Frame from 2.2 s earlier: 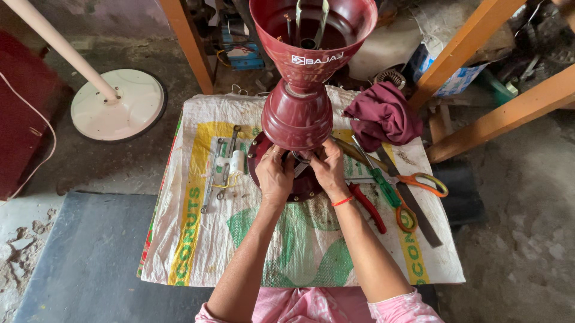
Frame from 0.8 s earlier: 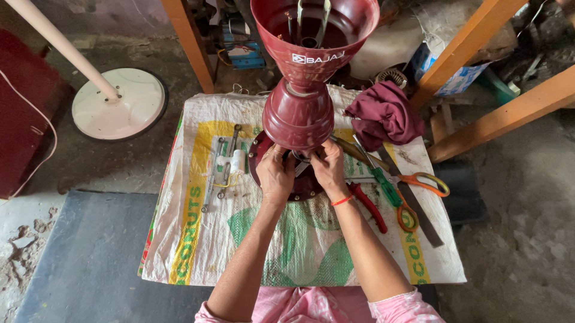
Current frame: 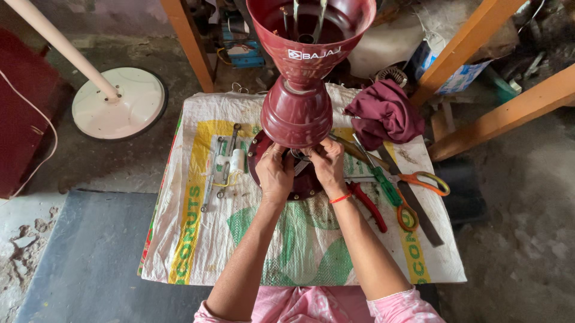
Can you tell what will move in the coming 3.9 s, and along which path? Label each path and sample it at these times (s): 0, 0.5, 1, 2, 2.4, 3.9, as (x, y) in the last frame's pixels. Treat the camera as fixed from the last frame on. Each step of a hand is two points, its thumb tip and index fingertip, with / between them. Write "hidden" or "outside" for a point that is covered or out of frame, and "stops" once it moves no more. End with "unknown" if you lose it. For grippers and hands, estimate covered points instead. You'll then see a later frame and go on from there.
shiny silver ring spanner: (212, 174) (212, 174) (212, 174) (216, 167) (218, 165) (320, 190)
left hand: (287, 156)/(289, 135) (294, 158)/(288, 138) (208, 175)/(196, 162) (222, 188)/(209, 177) (220, 182)/(212, 168) (298, 161)/(290, 146)
right hand: (303, 144)/(301, 142) (317, 141)/(318, 137) (325, 140)/(328, 137) (323, 144)/(327, 137) (322, 144)/(327, 140) (320, 164)/(319, 160)

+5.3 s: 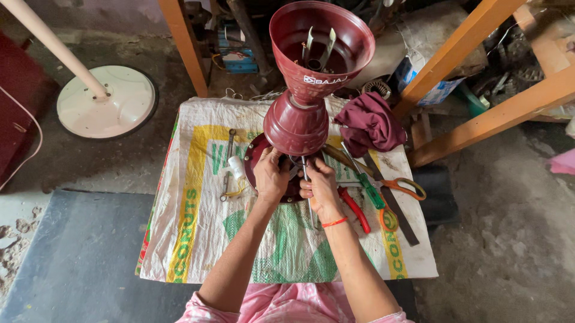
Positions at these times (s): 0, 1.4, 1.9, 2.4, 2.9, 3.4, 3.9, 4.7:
shiny silver ring spanner: (308, 189) (319, 192) (326, 188) (327, 189) (329, 188) (344, 189) stops
dark steel ring spanner: (227, 165) (227, 165) (227, 165) (228, 164) (228, 157) (278, 227) (337, 189) (316, 184)
left hand: (286, 161)/(287, 143) (288, 160)/(287, 145) (236, 150)/(237, 132) (227, 147)/(218, 146) (225, 140)/(222, 134) (298, 205)/(295, 185) (289, 167)/(278, 146) (287, 160)/(287, 144)
right hand: (306, 163)/(306, 165) (329, 195)/(327, 183) (327, 194)/(328, 185) (327, 192)/(329, 183) (328, 195)/(327, 186) (291, 229)/(290, 202) (335, 194)/(338, 187) (314, 183)/(310, 168)

